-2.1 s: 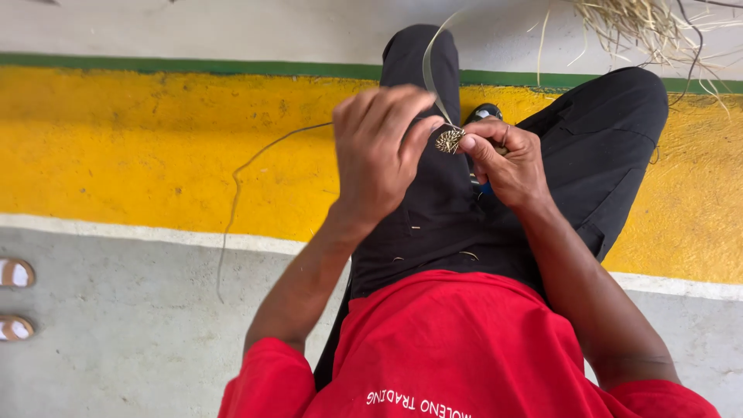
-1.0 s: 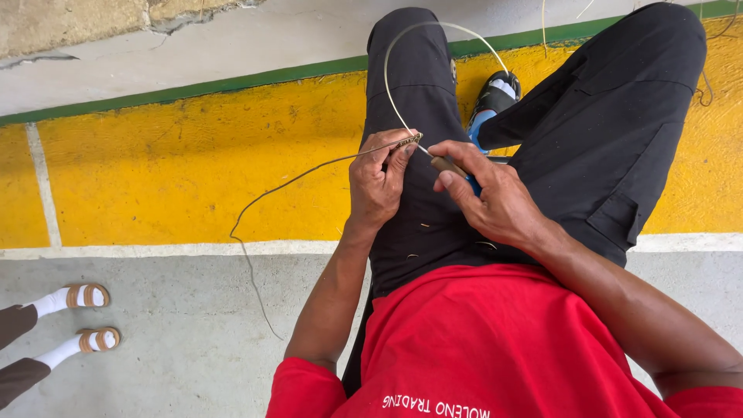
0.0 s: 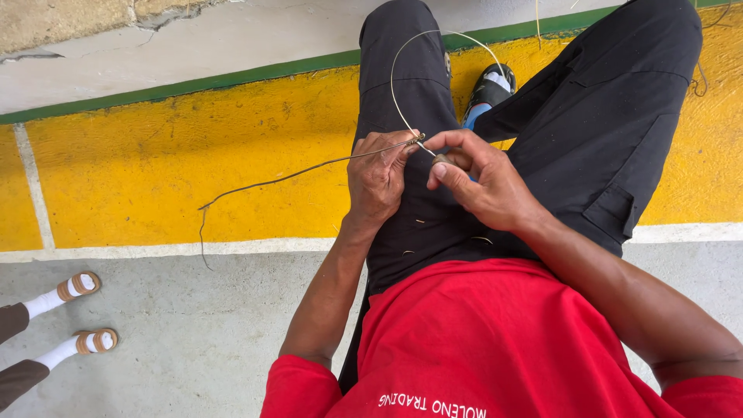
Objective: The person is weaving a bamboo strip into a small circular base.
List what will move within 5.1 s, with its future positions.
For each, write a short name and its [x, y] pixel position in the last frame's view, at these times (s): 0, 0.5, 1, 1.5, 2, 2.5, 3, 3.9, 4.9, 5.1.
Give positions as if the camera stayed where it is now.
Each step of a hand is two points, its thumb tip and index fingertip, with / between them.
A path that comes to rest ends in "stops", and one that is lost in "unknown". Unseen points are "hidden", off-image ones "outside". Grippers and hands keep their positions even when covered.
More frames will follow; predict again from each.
small round woven base: [413, 139] [412, 137] [412, 132] [412, 146] [406, 132] [411, 135] [411, 130] [411, 131] [431, 131] [436, 138]
pale bamboo strip: [418, 36] [399, 28] [383, 28] [414, 60] [397, 44] [411, 53] [405, 39] [403, 38] [461, 35] [452, 74]
wooden-handled awl: [439, 160] [435, 154] [444, 157] [447, 165] [436, 156] [444, 160] [443, 158] [439, 156] [475, 66] [469, 96]
left hand: [415, 145]/[416, 133] [415, 143]/[414, 132] [414, 139]/[412, 129] [416, 146]/[415, 140] [410, 135]/[410, 124] [414, 140]/[413, 126] [416, 142]/[414, 126] [416, 141]/[412, 123] [431, 140]/[438, 124] [436, 142]/[443, 124]
right hand: [435, 168]/[430, 142] [437, 160]/[426, 140] [434, 167]/[425, 134] [435, 169]/[429, 145] [433, 162]/[421, 132] [430, 170]/[427, 139] [434, 167]/[424, 133] [428, 167]/[418, 132] [431, 75]/[423, 71] [435, 99]/[432, 94]

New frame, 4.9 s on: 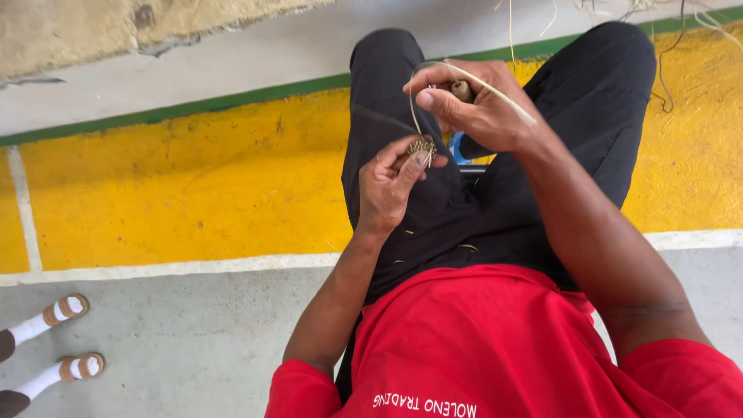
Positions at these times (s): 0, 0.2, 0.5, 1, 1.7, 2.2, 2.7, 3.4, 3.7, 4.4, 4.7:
small round woven base: [423, 150] [427, 156] [428, 151] [426, 155] [429, 170] [413, 161] [383, 156] [384, 157] [374, 155] [375, 152] [384, 151]
pale bamboo strip: [447, 64] [440, 98] [473, 78] [447, 65] [447, 118] [416, 116] [376, 132] [383, 128] [366, 128] [392, 165] [396, 163]
wooden-handled awl: [461, 91] [456, 117] [526, 126] [492, 135] [488, 131] [459, 101] [416, 157] [417, 152] [403, 147] [402, 127] [402, 118]
left hand: [422, 159]/[428, 143] [427, 160]/[433, 143] [429, 159]/[432, 136] [427, 161]/[429, 137] [430, 179]/[428, 139] [412, 165]/[397, 116] [356, 159]/[352, 149] [373, 152]/[375, 144] [362, 151]/[365, 149] [374, 152]/[378, 145] [378, 154]/[382, 144]
right hand: [421, 98]/[414, 96] [425, 120]/[422, 117] [540, 61]/[520, 56] [451, 133]/[455, 124] [446, 158]/[441, 148] [423, 106]/[419, 106] [400, 160]/[399, 150] [397, 155]/[396, 147] [389, 147]/[388, 135] [392, 156]/[385, 149] [385, 125]/[377, 114]

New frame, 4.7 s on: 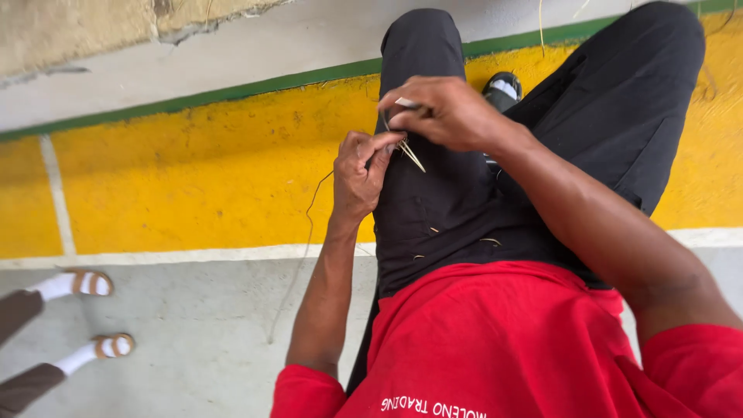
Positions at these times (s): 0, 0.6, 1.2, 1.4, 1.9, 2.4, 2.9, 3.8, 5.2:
small round woven base: [398, 142] [398, 145] [399, 146] [396, 148] [397, 149] [395, 150] [395, 151] [403, 154] [399, 161]
pale bamboo strip: [410, 154] [351, 69] [412, 96] [416, 94] [419, 90] [419, 90] [421, 97] [381, 129] [427, 181]
wooden-handled awl: [418, 108] outside [453, 144] [447, 147] [446, 142] [438, 147] [430, 150] [435, 132] [427, 125]
left hand: [392, 145]/[396, 134] [385, 144]/[390, 131] [386, 146]/[395, 136] [387, 145]/[395, 135] [389, 145]/[398, 137] [389, 146]/[398, 135] [390, 144]/[397, 132] [388, 150]/[394, 140] [391, 161]/[393, 154]
right hand: [400, 114]/[393, 103] outside/[321, 12] [418, 151]/[416, 141] [414, 154]/[412, 144] [411, 150]/[411, 141] [410, 149]/[409, 141] [407, 153]/[406, 144] [411, 143]/[399, 137] [403, 137]/[397, 131]

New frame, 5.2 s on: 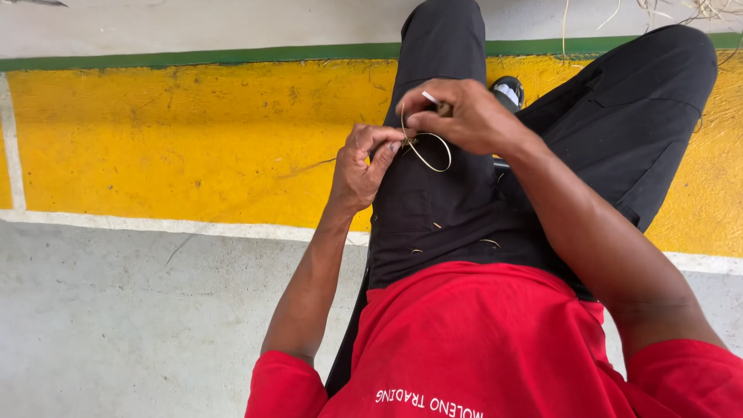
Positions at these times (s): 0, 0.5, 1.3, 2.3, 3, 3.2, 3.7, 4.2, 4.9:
small round woven base: [407, 142] [407, 138] [415, 143] [417, 148] [432, 157] [404, 149] [399, 140] [407, 144] [414, 136]
pale bamboo strip: [434, 166] [410, 60] [428, 78] [429, 87] [407, 118] [385, 92] [391, 105] [420, 146] [429, 105]
wooden-handled awl: [441, 107] [452, 117] [471, 135] [467, 142] [462, 136] [475, 83] [437, 136] [439, 119] [525, 93]
left hand: [399, 141]/[402, 135] [401, 139]/[407, 133] [402, 133]/[410, 126] [407, 136]/[417, 133] [411, 144]/[422, 138] [393, 139]/[402, 131] [389, 136]/[392, 131] [397, 146]/[401, 137] [401, 136]/[409, 124]
right hand: [414, 117]/[409, 110] outside/[441, 12] [430, 140]/[428, 132] [430, 144]/[429, 137] [434, 136]/[426, 127] [436, 94]/[437, 79] [410, 140]/[412, 131] [405, 122]/[402, 118] [469, 93]/[456, 94]

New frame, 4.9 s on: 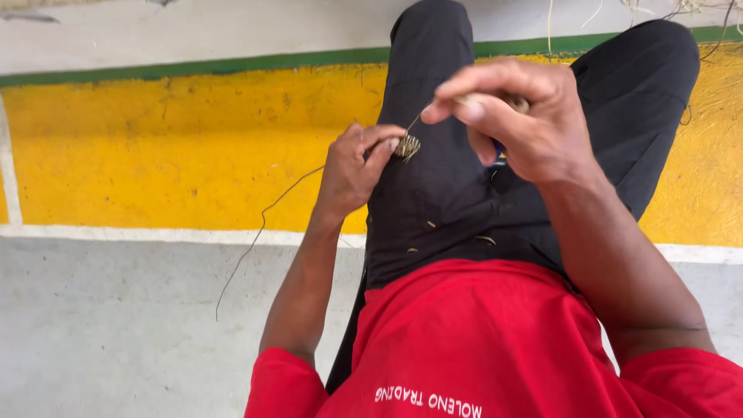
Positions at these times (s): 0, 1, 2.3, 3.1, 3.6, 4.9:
small round woven base: [406, 146] [419, 167] [400, 151] [403, 150] [402, 149] [431, 166]
pale bamboo strip: [418, 117] [428, 116] [403, 122] [407, 115] [403, 122] [428, 117]
wooden-handled awl: [509, 103] [467, 163] [437, 152] hidden hidden [486, 156]
left hand: [394, 147]/[401, 136] [408, 155]/[417, 151] [385, 155]/[387, 145] [394, 151]/[398, 143] [399, 148]/[403, 135] [420, 156]/[428, 152]
right hand: [456, 105]/[444, 106] [429, 162]/[427, 152] [412, 157]/[409, 143] [413, 146]/[410, 138] [419, 151]/[413, 141] [446, 162]/[443, 143]

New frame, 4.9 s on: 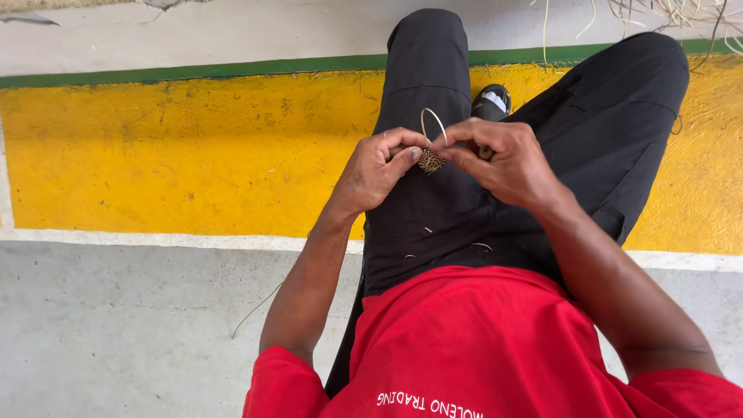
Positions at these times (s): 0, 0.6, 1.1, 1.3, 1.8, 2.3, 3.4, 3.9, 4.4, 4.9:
small round woven base: [430, 160] [431, 161] [437, 160] [434, 162] [395, 147] [393, 145] [441, 180] [414, 152] stops
pale bamboo strip: [428, 110] [434, 110] [418, 141] [413, 143] [382, 124] [387, 125] [443, 126] [431, 106] [433, 104] [441, 92]
wooden-handled awl: [485, 151] [480, 151] [475, 138] [471, 135] [451, 138] [432, 141] [465, 83] [472, 111] [482, 148] [489, 129]
left hand: [419, 150]/[428, 146] [421, 150]/[429, 146] [422, 151]/[430, 143] [421, 152]/[430, 144] [388, 144]/[395, 131] [381, 139]/[383, 136] [428, 170]/[430, 162] [404, 142]/[411, 127] [409, 143]/[418, 134] [409, 136]/[418, 131]
right hand: [445, 156]/[443, 137] [439, 156]/[437, 144] [441, 144]/[432, 142] [439, 142]/[433, 139] [426, 118]/[424, 105] [407, 144]/[410, 136] [436, 76]/[449, 90] [472, 20]/[461, 48] [434, 152]/[433, 140] [443, 134]/[443, 122]

